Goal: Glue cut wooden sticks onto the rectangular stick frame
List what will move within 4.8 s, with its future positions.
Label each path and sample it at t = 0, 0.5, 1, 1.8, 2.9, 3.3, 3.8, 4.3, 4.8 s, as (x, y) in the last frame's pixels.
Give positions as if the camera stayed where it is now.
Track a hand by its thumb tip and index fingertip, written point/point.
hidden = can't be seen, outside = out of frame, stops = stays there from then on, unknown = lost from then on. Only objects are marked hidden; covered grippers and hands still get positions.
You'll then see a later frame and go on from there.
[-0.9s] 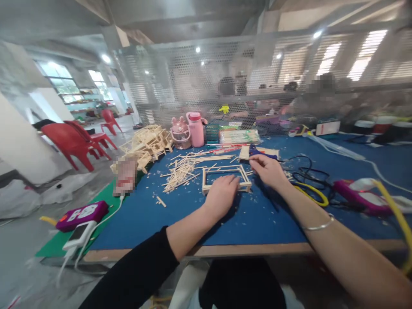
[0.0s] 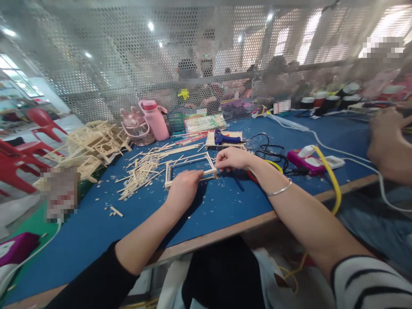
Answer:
long thin wooden stick: hidden hidden hidden hidden (164, 127) (195, 159) (182, 157) (189, 171) (191, 179)
left hand: (201, 176)/(205, 174) (202, 176)/(205, 169) (134, 163)/(133, 161) unknown
right hand: (215, 169)/(218, 169) (230, 135)/(232, 132) (220, 144)/(227, 154) (223, 150)/(219, 150) (222, 143)/(220, 147) (214, 145)/(213, 151) (212, 151)/(215, 158) (214, 167)/(215, 169) (215, 169)/(217, 171)

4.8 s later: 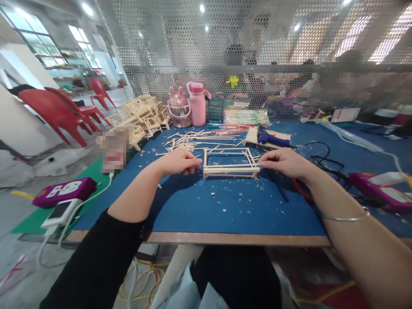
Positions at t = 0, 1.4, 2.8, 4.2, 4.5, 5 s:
long thin wooden stick: (230, 168) (231, 167) (232, 167) (250, 165) (251, 159) (246, 155)
blue-handled cutting pliers: (277, 183) (277, 183) (277, 183) (277, 183) (277, 183) (276, 172)
left hand: (203, 162)/(197, 172) (207, 172)/(204, 168) (206, 172)/(205, 169) (254, 169)/(253, 171) (255, 164)/(255, 156) (247, 159)/(246, 158)
right hand: (259, 165)/(259, 167) (261, 167)/(260, 168) (261, 167)/(261, 169) (263, 166)/(257, 167) (261, 159)/(258, 162) (252, 158)/(244, 156)

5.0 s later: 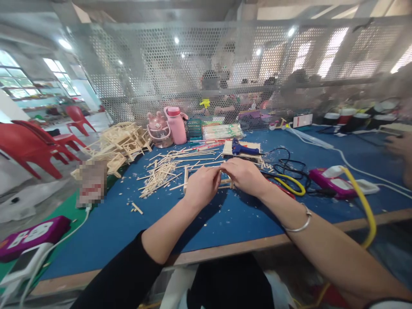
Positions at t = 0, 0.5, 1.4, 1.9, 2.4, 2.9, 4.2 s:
long thin wooden stick: (220, 170) (222, 176) (227, 192) (204, 161) (207, 169) (204, 176) (212, 171)
blue-handled cutting pliers: (251, 182) (247, 173) (241, 157) (247, 173) (234, 183) (233, 184) hidden
left hand: (220, 174)/(221, 172) (213, 174)/(215, 176) (225, 197)/(233, 199) (206, 164)/(212, 169) (213, 170)/(218, 180) (215, 175)/(216, 186) (208, 173)/(214, 156)
right hand: (224, 172)/(219, 171) (248, 187)/(257, 192) (258, 210)/(238, 168) (256, 200)/(240, 161) (246, 202)/(225, 171) (247, 202)/(230, 188) (234, 174)/(233, 160)

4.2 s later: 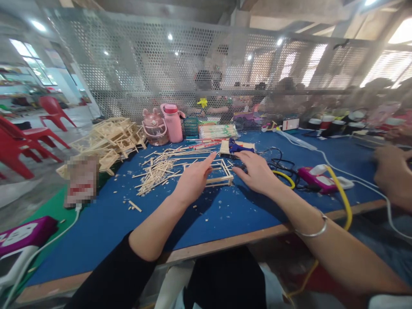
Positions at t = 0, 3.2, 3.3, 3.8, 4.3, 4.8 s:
long thin wooden stick: (213, 168) (212, 177) (211, 176) (212, 178) (208, 182) (214, 177)
left hand: (210, 170)/(215, 154) (204, 185)/(208, 182) (203, 184)/(208, 183) (204, 182)/(208, 182) (180, 179)/(182, 178) (211, 183)/(211, 182)
right hand: (234, 171)/(232, 158) (245, 177)/(235, 171) (257, 135)/(250, 132) (230, 177)/(224, 179) stops

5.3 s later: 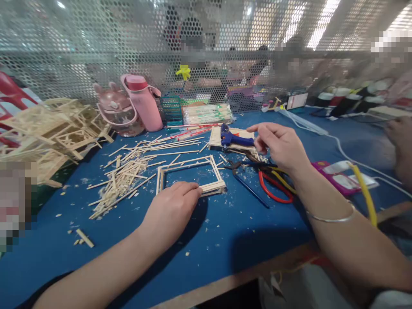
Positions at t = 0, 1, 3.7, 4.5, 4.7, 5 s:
long thin wooden stick: (203, 186) (189, 161) (167, 203) (160, 227) stops
blue hot glue gun: (236, 139) (235, 130) hidden (182, 161) (186, 170) (184, 172)
left hand: (196, 197)/(201, 193) (181, 167)/(184, 159) (160, 211)/(148, 220) (162, 232)/(163, 233) (163, 231)/(165, 232) (163, 230)/(166, 228)
right hand: (257, 128)/(244, 132) (238, 136)/(244, 139) unknown

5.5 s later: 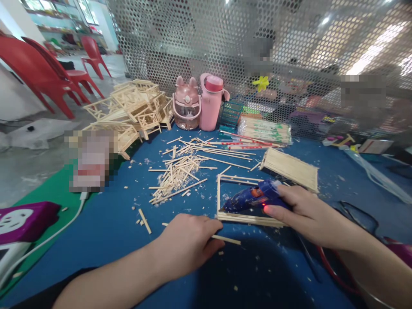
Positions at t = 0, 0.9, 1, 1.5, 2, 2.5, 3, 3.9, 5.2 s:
long thin wooden stick: (213, 237) (214, 240) (214, 240) (230, 211) (282, 220) (268, 194) (252, 194) (251, 211) (278, 215)
blue hot glue gun: (257, 197) (275, 191) (296, 175) (287, 164) (303, 171) stops
left hand: (220, 243)/(221, 237) (225, 250)/(219, 243) (224, 247)/(220, 245) (219, 216)/(235, 211) (274, 219)/(279, 218) (244, 203)/(255, 191) (213, 188)/(213, 183) (219, 196)/(218, 195) (277, 213)/(273, 218)
right hand: (264, 206)/(270, 210) (285, 202)/(283, 204) (304, 189)/(294, 185) (298, 170)/(290, 157) (303, 229)/(284, 227) (302, 209)/(284, 203) (302, 201)/(291, 200) (292, 217)/(282, 216) (294, 226)/(291, 229)

